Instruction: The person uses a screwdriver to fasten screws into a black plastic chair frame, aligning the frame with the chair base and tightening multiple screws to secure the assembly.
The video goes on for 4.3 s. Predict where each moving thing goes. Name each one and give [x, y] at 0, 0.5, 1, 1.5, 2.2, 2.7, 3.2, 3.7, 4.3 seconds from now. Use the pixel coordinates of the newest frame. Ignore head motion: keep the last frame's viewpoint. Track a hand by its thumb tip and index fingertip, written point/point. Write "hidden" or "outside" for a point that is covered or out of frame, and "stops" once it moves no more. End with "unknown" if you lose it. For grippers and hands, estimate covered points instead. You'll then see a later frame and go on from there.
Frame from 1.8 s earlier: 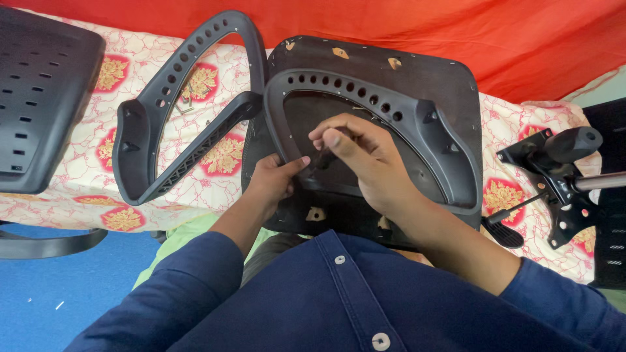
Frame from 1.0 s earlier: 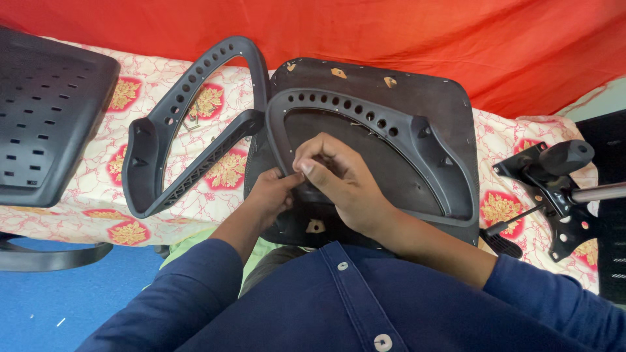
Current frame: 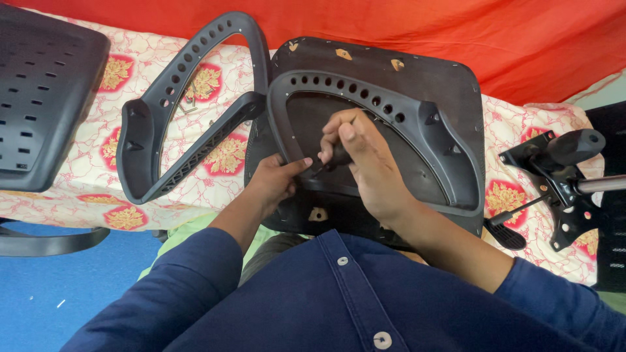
black-handled screwdriver: [337, 156] [342, 168] [351, 184] [350, 178] [315, 172] [330, 159] [322, 155] [323, 149] [322, 165]
right hand: [350, 131]/[331, 138] [339, 165]/[353, 162] [345, 176]/[342, 177] [333, 178]/[357, 173] [317, 159]/[303, 171] [300, 151]/[319, 158] [322, 141]/[315, 149] [302, 148]/[292, 161] [316, 183]/[311, 168]

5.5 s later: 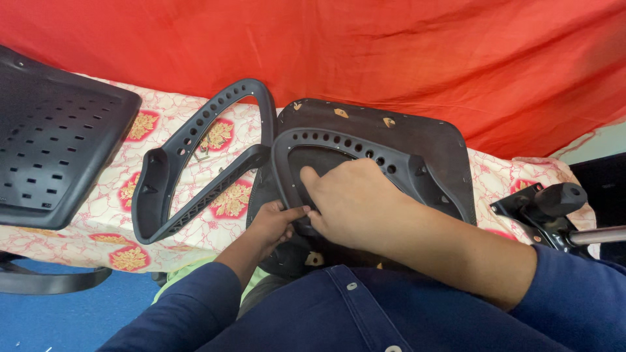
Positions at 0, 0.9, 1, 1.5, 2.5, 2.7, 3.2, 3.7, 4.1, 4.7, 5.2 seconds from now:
right hand: [318, 215]/[328, 191] [334, 210]/[326, 188] [318, 224]/[324, 202] [331, 211]/[323, 191] [314, 208]/[344, 201] [337, 211]/[342, 176] [322, 216]/[355, 213] [329, 212]/[330, 198] [338, 210]/[340, 182] [326, 219]/[340, 206] [329, 213]/[329, 197]

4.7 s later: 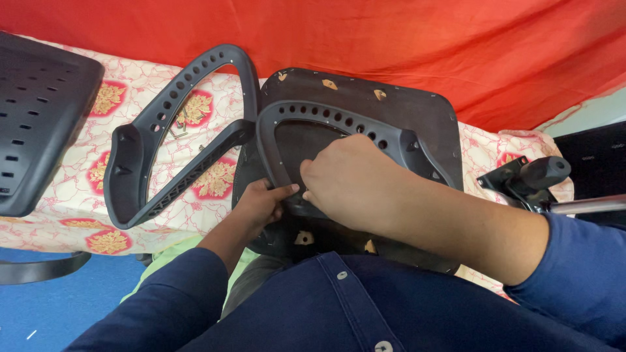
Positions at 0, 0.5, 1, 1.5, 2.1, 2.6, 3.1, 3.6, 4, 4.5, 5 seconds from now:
black-handled screwdriver: hidden hidden [313, 185] hidden hidden hidden hidden hidden [415, 139] [477, 158] [487, 203]
black plastic armrest frame: [382, 137] [382, 136] [379, 126] [381, 132] [383, 134] [382, 139] [383, 140] [382, 137] [384, 137] [398, 136] [404, 129]
left hand: [296, 188]/[290, 191] [297, 190]/[292, 190] [297, 189]/[291, 193] [297, 188]/[292, 192] [298, 189]/[289, 193] [296, 190]/[290, 192] [292, 187]/[290, 192] [293, 185]/[286, 192] [292, 178]/[283, 191] [316, 174]/[328, 182] [332, 169]/[340, 145]
right hand: [312, 198]/[327, 184] [315, 191]/[316, 174] [328, 187]/[323, 152] [308, 195]/[326, 171] [324, 187]/[318, 176] [300, 193]/[319, 184] [318, 196]/[303, 182] [301, 190]/[323, 184] [420, 154]/[432, 153] [485, 165]/[474, 179] [478, 211]/[469, 219]

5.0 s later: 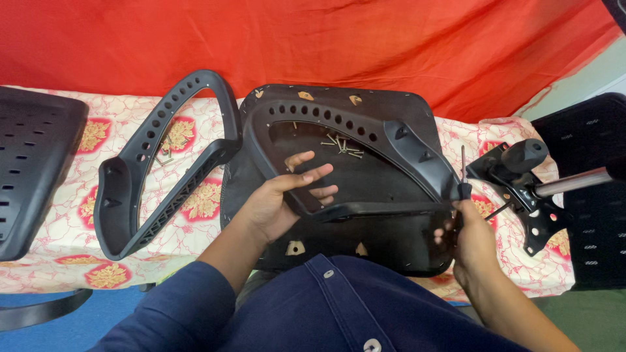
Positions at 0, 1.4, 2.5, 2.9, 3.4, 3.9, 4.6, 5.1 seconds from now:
black-handled screwdriver: [465, 192] [417, 124] [354, 122] [368, 148] [373, 164] [359, 167] [359, 188] [354, 193]
black plastic armrest frame: [373, 131] [300, 141] [290, 203] [289, 199] stops
small metal screw: hidden hidden hidden hidden hidden [305, 156] [295, 178] [290, 182]
left hand: [306, 178]/[312, 155] [249, 176]/[294, 193] [296, 209]/[292, 200] [288, 202]/[289, 200] [284, 204]/[287, 199] [282, 197]/[285, 200] [285, 199]/[273, 189] [293, 187]/[292, 180]
right hand: [456, 200]/[450, 209] [407, 147]/[391, 147] [357, 152]/[360, 137] [364, 155]/[380, 135] [376, 171]/[389, 161] [363, 173]/[375, 164] [372, 196]/[374, 186] [373, 199]/[375, 191]

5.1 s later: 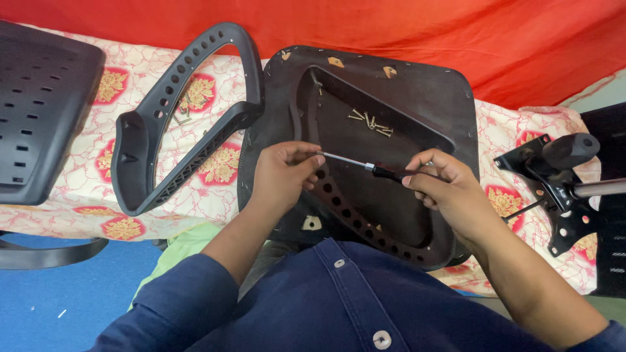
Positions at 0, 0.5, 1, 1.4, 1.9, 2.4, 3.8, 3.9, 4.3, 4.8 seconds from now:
black-handled screwdriver: [386, 173] [392, 169] [403, 173] [404, 174] [407, 166] [394, 153] [364, 144] [363, 144] [363, 147] [359, 154]
small metal screw: [319, 153] [320, 152] [328, 164] [329, 171] [343, 160] [334, 165] [321, 167] [321, 167] [321, 169] [329, 166]
left hand: [321, 158]/[321, 151] [318, 155]/[323, 152] [326, 167]/[331, 165] [328, 175]/[329, 170] [323, 183]/[323, 157] [334, 204]/[326, 180] [334, 204]/[326, 182] [334, 203]/[326, 183] [338, 203]/[325, 177] [340, 206]/[325, 171]
right hand: [406, 181]/[409, 173] [417, 176]/[416, 171] [430, 171]/[425, 175] [436, 155]/[435, 187] [428, 159]/[431, 160] [392, 147]/[408, 139] [354, 140]/[372, 130] [352, 143]/[369, 131] [348, 148]/[364, 135] [340, 157]/[355, 142]

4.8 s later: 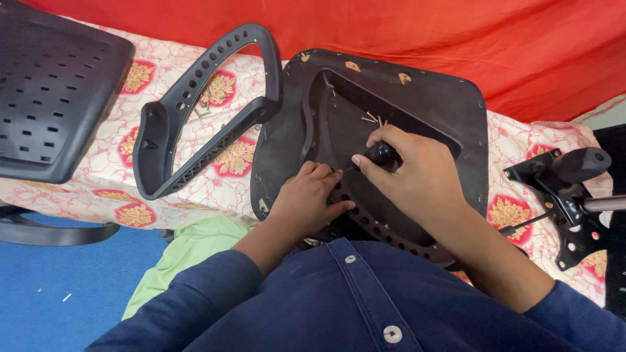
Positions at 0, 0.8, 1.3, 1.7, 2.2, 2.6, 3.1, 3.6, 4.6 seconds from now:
black-handled screwdriver: [376, 156] [408, 151] [398, 156] [389, 161] [383, 166] [367, 141] [365, 139] [375, 140] [367, 132]
left hand: [351, 208]/[338, 173] [346, 201]/[336, 182] [345, 201]/[336, 184] [347, 204]/[337, 183] [347, 205]/[338, 183] [347, 206]/[337, 187] [350, 210]/[340, 180] [340, 234]/[338, 189] [334, 230]/[340, 185]
right hand: [357, 158]/[372, 145] [406, 143]/[424, 136] [397, 150]/[412, 142] [385, 161]/[399, 149] [377, 165]/[391, 152] [347, 134]/[361, 134] [386, 114]/[356, 121] [389, 99]/[383, 108] [385, 104]/[365, 115]

